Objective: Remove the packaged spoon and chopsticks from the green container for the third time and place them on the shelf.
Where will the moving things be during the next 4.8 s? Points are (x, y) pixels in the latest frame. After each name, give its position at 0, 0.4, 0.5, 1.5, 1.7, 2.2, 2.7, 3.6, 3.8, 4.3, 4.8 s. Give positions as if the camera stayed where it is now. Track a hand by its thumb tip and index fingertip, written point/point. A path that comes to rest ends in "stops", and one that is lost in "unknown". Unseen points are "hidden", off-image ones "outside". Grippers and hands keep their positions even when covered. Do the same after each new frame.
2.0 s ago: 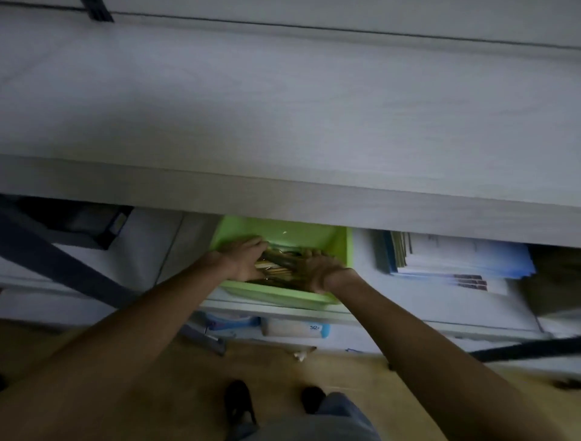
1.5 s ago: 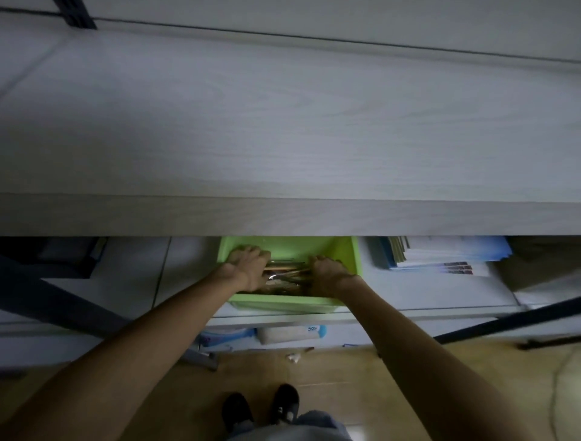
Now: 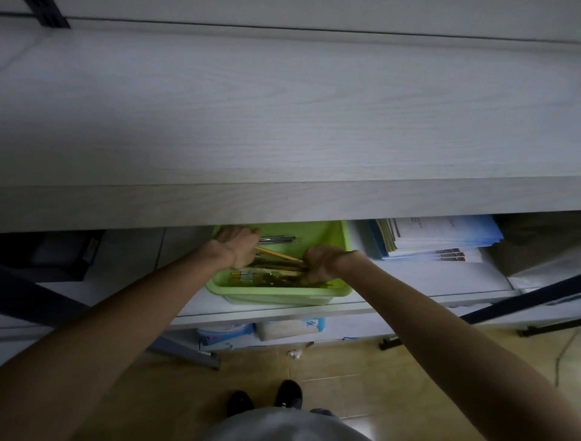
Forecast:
bundle of wrapped wooden chopsticks: (289, 264) (289, 264) (290, 263) (290, 260) (291, 260) (308, 256) (321, 262) (330, 254) (357, 261) outside outside
plastic-wrapped metal spoons: (268, 240) (265, 252) (266, 251) (250, 230) (247, 225) (234, 220) (247, 229) (263, 232) (292, 244) (558, 310) outside
single wooden chopstick: (277, 255) (276, 258) (277, 257) (270, 246) (269, 243) (253, 236) (266, 226) (289, 228) (322, 240) outside outside
left hand: (250, 245)/(253, 236) (263, 258)/(248, 253) (265, 257)/(248, 257) unknown

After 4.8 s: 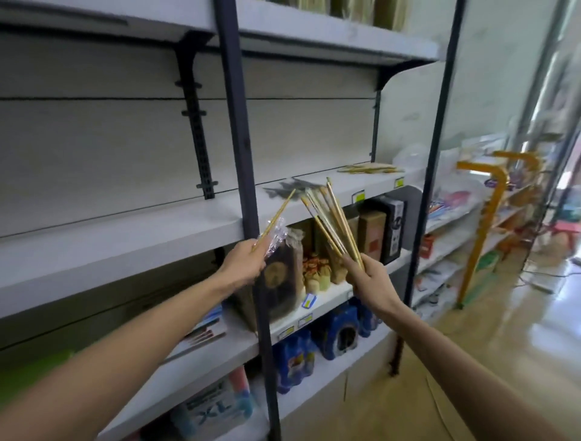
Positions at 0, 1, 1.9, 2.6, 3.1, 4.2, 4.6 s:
bundle of wrapped wooden chopsticks: (334, 225) (382, 161) (359, 166) (359, 171) (360, 172) stops
plastic-wrapped metal spoons: (271, 236) (352, 171) (353, 164) (346, 168) (350, 167) (307, 160) (301, 179)
single wooden chopstick: (274, 220) (349, 165) (347, 187) stops
left hand: (272, 232)/(267, 257) (356, 176)/(358, 177) (358, 172)/(357, 174) (351, 172)/(351, 174) (357, 171)/(355, 173) (314, 168)/(307, 164) (306, 176)/(301, 181)
right hand: (342, 255)/(347, 274) (393, 163)/(392, 171) (376, 165)/(380, 167) (373, 167)/(376, 165) (373, 165)/(380, 166) (336, 175)/(328, 171) (320, 181)/(316, 183)

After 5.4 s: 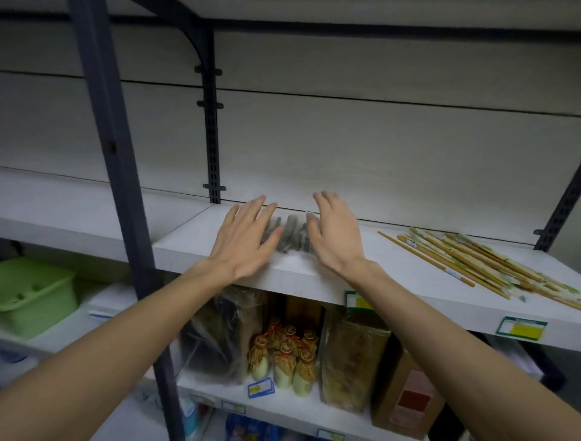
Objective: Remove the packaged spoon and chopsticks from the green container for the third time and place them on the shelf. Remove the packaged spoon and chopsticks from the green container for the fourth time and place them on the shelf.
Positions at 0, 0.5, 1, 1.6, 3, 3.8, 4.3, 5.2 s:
left hand: (282, 226)/(275, 201) (25, 248)/(26, 222) outside outside outside/(16, 298) outside/(13, 298) outside/(2, 303) outside
right hand: (313, 216)/(318, 197) (78, 262)/(81, 233) outside/(3, 284) (21, 290)/(42, 279) (8, 319)/(37, 316) (24, 314)/(38, 311) (8, 318)/(37, 315) (30, 307)/(41, 305)

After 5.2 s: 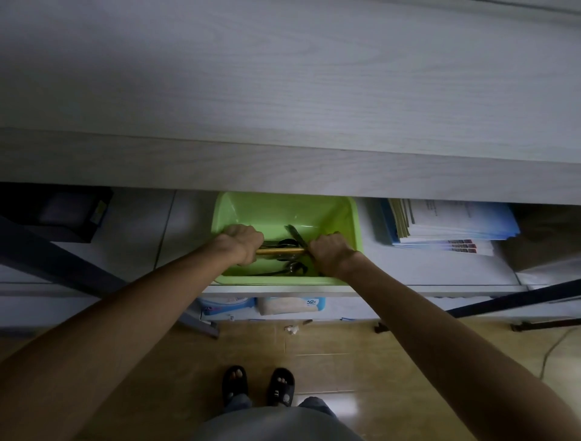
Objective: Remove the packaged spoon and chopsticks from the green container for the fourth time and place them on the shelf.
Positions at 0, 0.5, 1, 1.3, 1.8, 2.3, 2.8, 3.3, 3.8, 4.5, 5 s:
pair of wooden chopsticks: (272, 251) (275, 242) (277, 231) (280, 233) (272, 227) (270, 205) (273, 212) (257, 189) (396, 257) outside outside
shiny packaged metal spoons: (277, 247) (278, 251) (276, 238) (274, 241) (266, 237) (264, 228) (268, 242) (269, 219) (397, 303) outside outside
few wrapped wooden chopsticks: (298, 251) (300, 244) (306, 232) (312, 238) (323, 240) (339, 240) (348, 246) (353, 245) (483, 298) outside outside
single packaged metal spoon: (300, 240) (298, 237) hidden hidden hidden hidden hidden (365, 259) (559, 368) hidden outside
left hand: (253, 255)/(249, 248) (258, 246)/(253, 242) (245, 224)/(253, 221) (267, 234)/(258, 224) (248, 224)/(242, 219) (249, 218)/(237, 218) (257, 230)/(235, 232) (251, 207)/(239, 221) (369, 295)/(360, 308) outside outside
right hand: (312, 249)/(313, 242) (317, 243)/(316, 234) (322, 226)/(320, 215) (325, 236)/(331, 229) (335, 242)/(348, 247) (353, 247)/(377, 257) (357, 251)/(377, 259) (362, 256)/(382, 276) (493, 328)/(504, 363) outside outside

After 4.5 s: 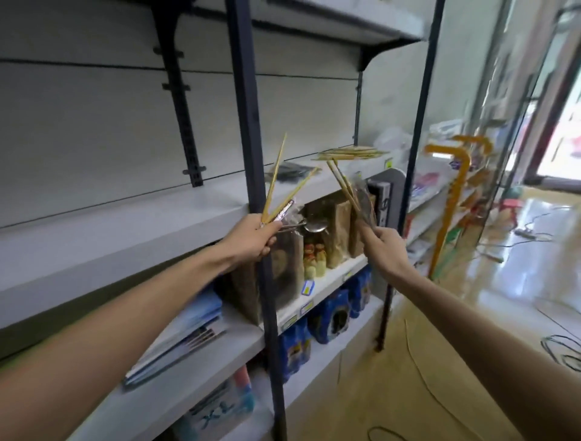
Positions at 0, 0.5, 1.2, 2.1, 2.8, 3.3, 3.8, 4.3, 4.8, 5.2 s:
pair of wooden chopsticks: (277, 193) (309, 134) (286, 125) (290, 133) (305, 146) (307, 145) (302, 144) (308, 140) (307, 138) (315, 130)
shiny packaged metal spoons: (300, 225) (326, 150) (298, 141) (299, 149) (308, 158) (309, 158) (307, 162) (311, 160) (315, 167) (315, 167)
few wrapped wooden chopsticks: (347, 191) (352, 145) (315, 133) (316, 145) (322, 156) (323, 156) (326, 152) (331, 154) (333, 154) (328, 153)
single packaged metal spoon: (363, 198) (362, 146) (327, 132) (321, 148) (333, 160) (337, 165) stops
left hand: (279, 220)/(278, 231) (314, 149)/(317, 157) (290, 139)/(294, 147) (294, 146)/(299, 153) (309, 154)/(309, 161) (310, 157)/(310, 163) (307, 157)/(308, 161) (313, 152)/(312, 157) (313, 150)/(311, 154) (319, 143)/(319, 146)
right hand: (358, 218)/(362, 250) (359, 159)/(361, 173) (319, 143)/(330, 150) (320, 150)/(327, 160) (324, 160)/(330, 164) (325, 159)/(329, 158) (328, 155)/(332, 159) (332, 159)/(335, 158) (335, 157)/(338, 157) (330, 153)/(333, 160)

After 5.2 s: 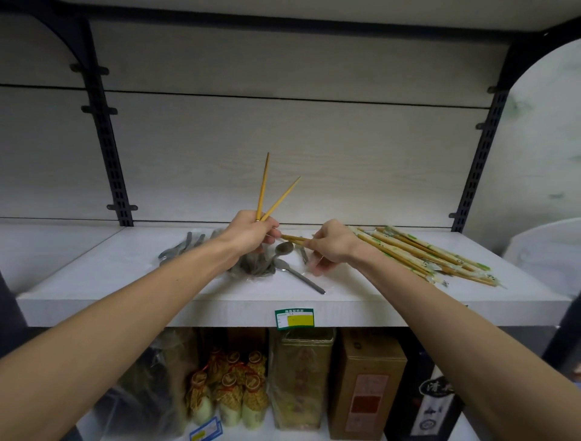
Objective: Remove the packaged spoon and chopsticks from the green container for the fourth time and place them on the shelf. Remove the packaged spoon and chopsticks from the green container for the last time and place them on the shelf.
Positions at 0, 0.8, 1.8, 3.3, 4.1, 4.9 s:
bundle of wrapped wooden chopsticks: (409, 253) (409, 253) (409, 253) (398, 257) (409, 270) hidden
pair of wooden chopsticks: (270, 195) (308, 193) (404, 233) (374, 261) (378, 278) hidden
few wrapped wooden chopsticks: (301, 240) (333, 232) (424, 240) (421, 256) (420, 272) hidden
left hand: (268, 220)/(275, 224) (294, 217)/(300, 220) (371, 245)/(364, 245) (378, 244)/(349, 238) (229, 265)/(226, 243) outside
right hand: (307, 242)/(309, 256) (345, 236)/(342, 247) (405, 242)/(413, 239) (400, 243)/(394, 241) (300, 249)/(310, 226) outside

